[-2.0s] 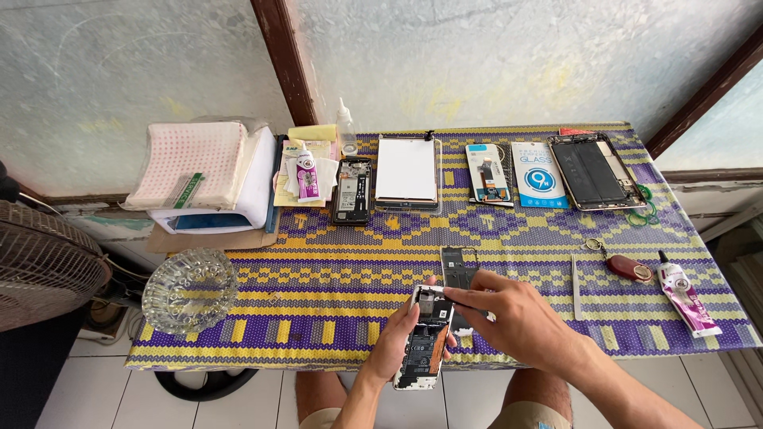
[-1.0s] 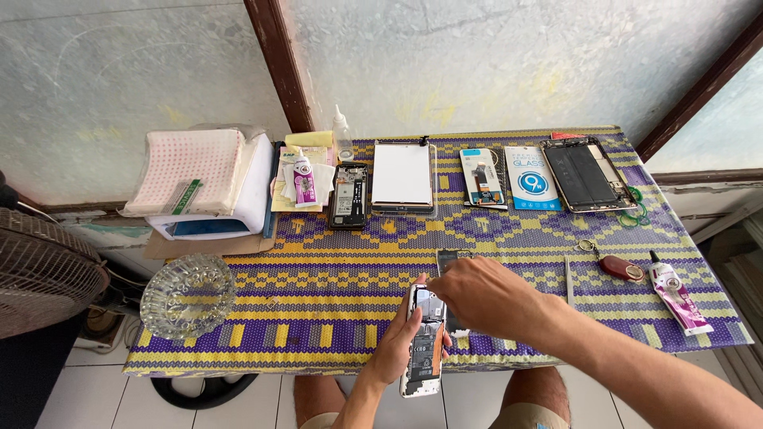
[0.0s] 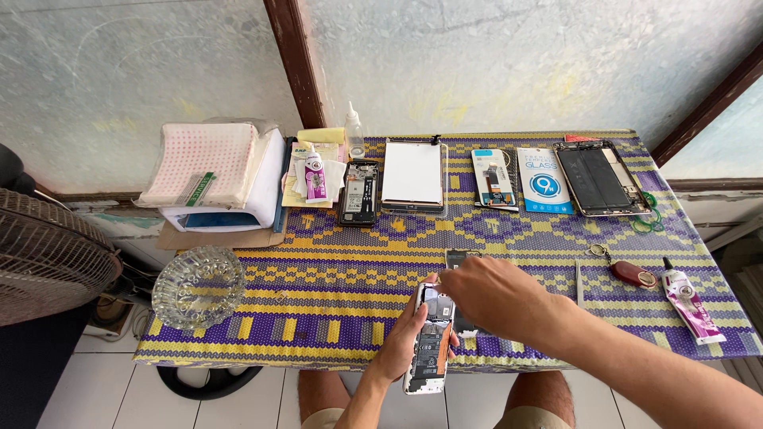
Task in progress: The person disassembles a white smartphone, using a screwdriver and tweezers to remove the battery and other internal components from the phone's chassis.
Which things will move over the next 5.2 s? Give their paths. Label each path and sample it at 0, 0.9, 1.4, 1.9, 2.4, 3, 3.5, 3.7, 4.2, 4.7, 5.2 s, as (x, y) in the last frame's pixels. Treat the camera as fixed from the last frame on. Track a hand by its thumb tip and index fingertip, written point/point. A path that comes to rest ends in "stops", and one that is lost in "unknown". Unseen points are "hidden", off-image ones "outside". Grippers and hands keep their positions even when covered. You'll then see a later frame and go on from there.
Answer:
opened white smartphone: (429, 340) (431, 340) (429, 340) (427, 337) (425, 335) (426, 335) (427, 335) (425, 333) (445, 334) stops
black screwdriver: (438, 284) (447, 287) (464, 290) (539, 275) stops
left hand: (426, 312)/(436, 282) (426, 313)/(435, 282) (426, 311)/(433, 280) (416, 308)/(427, 278) (405, 301)/(428, 281) (415, 303)/(429, 279) (409, 302)/(423, 277) (407, 301)/(425, 282) (426, 307)/(452, 291) (423, 313)/(449, 295) (424, 316)/(447, 295)
right hand: (437, 301)/(450, 293) (446, 304)/(438, 289) (454, 300)/(453, 301) (538, 282)/(537, 265) (433, 327)/(439, 290) (429, 325)/(422, 303) (431, 321)/(421, 292) (430, 320)/(424, 290) (439, 304)/(441, 319) stops

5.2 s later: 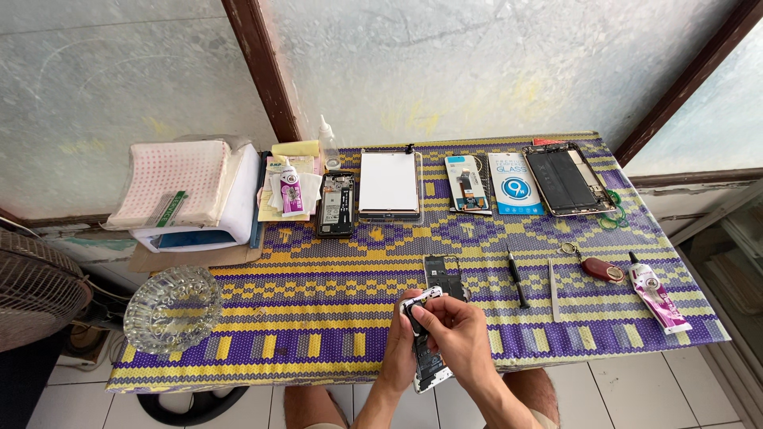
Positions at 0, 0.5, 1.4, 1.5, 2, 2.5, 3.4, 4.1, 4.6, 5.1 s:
opened white smartphone: (426, 340) (426, 339) (428, 342) (428, 342) (432, 343) (426, 339) (397, 336) stops
small black camera cover: (414, 309) (414, 308) (420, 311) (420, 310) (424, 302) (433, 295) (452, 277) (455, 283) (458, 280) (449, 281)
left hand: (401, 324)/(425, 301) (402, 324)/(425, 303) (410, 320)/(431, 304) (411, 320)/(430, 302) (415, 310)/(422, 289) (389, 303)/(417, 282) (357, 298)/(392, 280) stops
right hand: (415, 314)/(419, 326) (417, 314)/(423, 329) (425, 326)/(433, 332) (425, 326)/(432, 329) (423, 317)/(431, 322) (439, 301)/(436, 306) (458, 291)/(455, 283) (459, 293)/(448, 279) (461, 286)/(453, 272) (450, 297)/(447, 289)

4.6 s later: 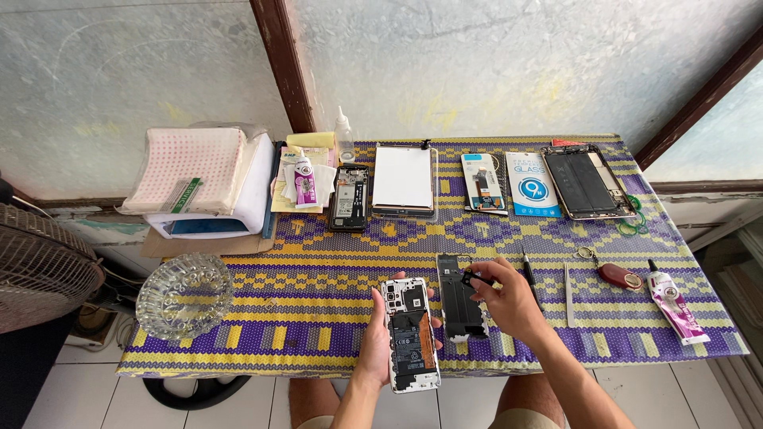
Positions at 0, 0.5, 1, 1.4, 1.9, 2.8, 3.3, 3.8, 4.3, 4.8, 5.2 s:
opened white smartphone: (410, 335) (411, 334) (413, 336) (413, 336) (414, 338) (417, 339) (414, 335) (416, 336) (412, 336) (421, 351) (430, 360)
black screwdriver: (529, 275) (529, 275) (529, 275) (529, 275) (529, 275) (529, 275) (529, 275) (529, 275) (529, 275) (529, 275) (551, 258)
small black camera cover: (476, 280) (466, 281) (491, 264) stops
left hand: (375, 296)/(407, 278) (375, 296)/(407, 278) (375, 299)/(409, 277) (377, 299)/(418, 285) (382, 302)/(434, 310) (386, 300)/(440, 306) (376, 296)/(412, 276) (379, 298)/(412, 275) (424, 328)/(427, 301) (434, 348)/(412, 293) (441, 362)/(416, 301)
right hand: (477, 287)/(468, 272) (465, 297)/(462, 288) (493, 264)/(490, 260) (428, 303)/(426, 298) (405, 302)/(407, 304) (413, 305)/(407, 295) (454, 276)/(451, 277) (475, 281)/(465, 277) (438, 368)/(449, 383) (497, 313)/(494, 317) (541, 269)/(555, 275)

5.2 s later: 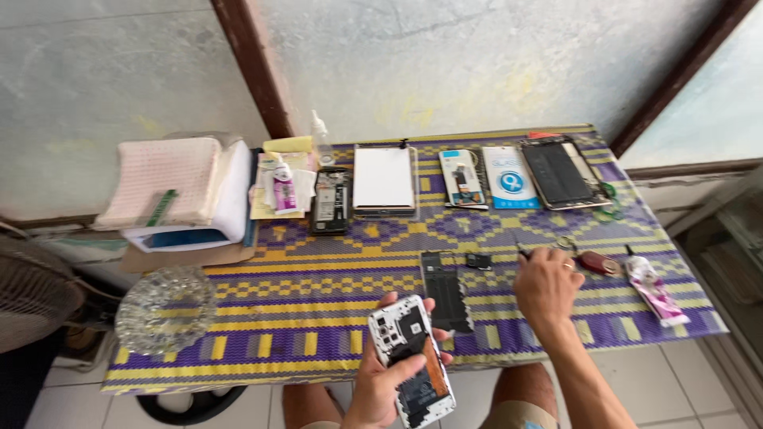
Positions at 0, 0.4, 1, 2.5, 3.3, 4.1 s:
opened white smartphone: (411, 361) (399, 370) (404, 358) (407, 350) (410, 346) (405, 352)
black screwdriver: (525, 253) (464, 343) (460, 339) (450, 317) (466, 328) (487, 304)
left hand: (422, 362)/(396, 303) (410, 375)/(394, 302) (431, 367)/(412, 305) (430, 355)/(416, 303) (433, 352)/(418, 301) (423, 344)/(406, 294)
right hand: (521, 264)/(535, 268) (452, 352)/(453, 329) (459, 355)/(457, 332) (454, 331)/(424, 313) (444, 341)/(420, 312) (465, 321)/(444, 307)

